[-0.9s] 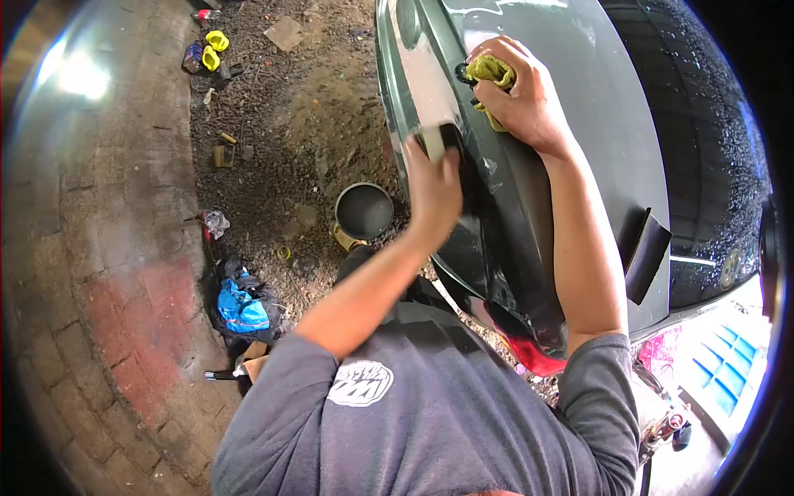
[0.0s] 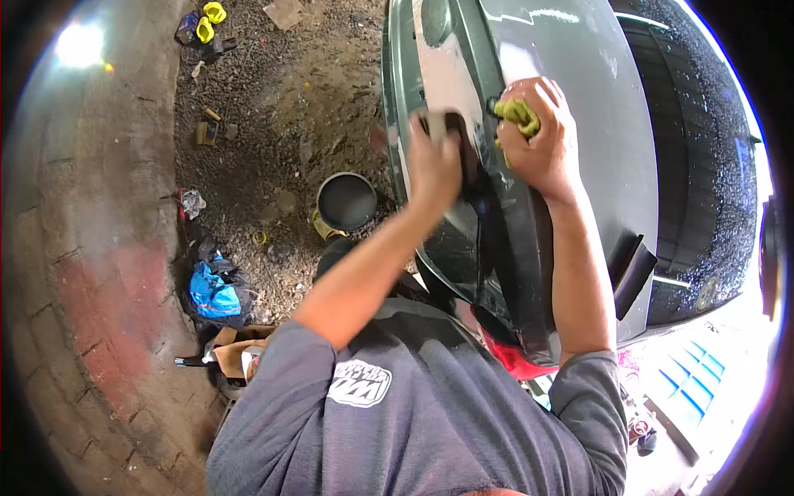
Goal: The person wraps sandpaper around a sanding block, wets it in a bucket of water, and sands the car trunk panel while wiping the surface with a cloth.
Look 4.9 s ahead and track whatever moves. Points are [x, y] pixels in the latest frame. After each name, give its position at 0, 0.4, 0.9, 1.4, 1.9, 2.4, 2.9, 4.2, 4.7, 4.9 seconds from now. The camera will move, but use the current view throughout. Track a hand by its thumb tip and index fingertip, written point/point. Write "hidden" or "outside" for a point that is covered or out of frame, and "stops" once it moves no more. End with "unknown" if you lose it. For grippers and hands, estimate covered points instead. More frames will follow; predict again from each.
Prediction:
sanding block wrapped in black sandpaper: [442, 131] [431, 117] [418, 107] [440, 160] [433, 150] [420, 109] [431, 99] [448, 113] [434, 57] [450, 91]
yellow cloth: [516, 117] [514, 103] [516, 102] [517, 100] [517, 99] [515, 99] [513, 99] [506, 63] stops
left hand: [448, 134]/[424, 114] [442, 120]/[418, 107] [429, 113]/[406, 105] [449, 165]/[420, 140] [442, 153]/[420, 135] [429, 112]/[411, 104] [440, 106]/[414, 92] [461, 116]/[434, 101] [452, 56]/[428, 52] [461, 97]/[436, 84]
right hand: [514, 118]/[511, 101] [509, 107]/[509, 87] [511, 110]/[509, 88] [513, 104]/[509, 82] [513, 104]/[510, 82] [512, 102]/[507, 82] [513, 100]/[502, 77] [501, 67]/[493, 50] stops

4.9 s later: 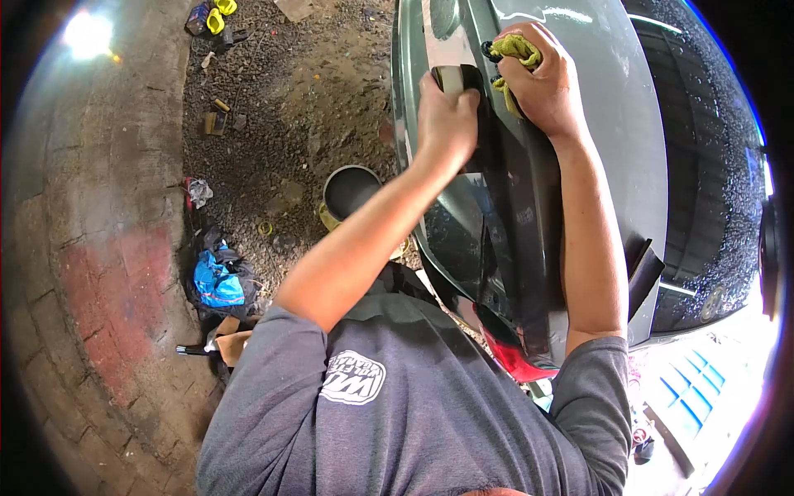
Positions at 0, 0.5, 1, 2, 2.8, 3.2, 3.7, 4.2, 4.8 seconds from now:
sanding block wrapped in black sandpaper: [457, 83] [446, 48] [460, 83] [445, 83] [429, 62] [428, 61] [426, 74] [447, 113] [430, 54]
left hand: [468, 89]/[443, 77] [465, 55]/[442, 48] [477, 93]/[447, 71] [454, 90]/[431, 79] [435, 61]/[413, 59] [435, 63]/[412, 59] [436, 80]/[419, 78] [452, 118]/[430, 105] [438, 57]/[421, 58]

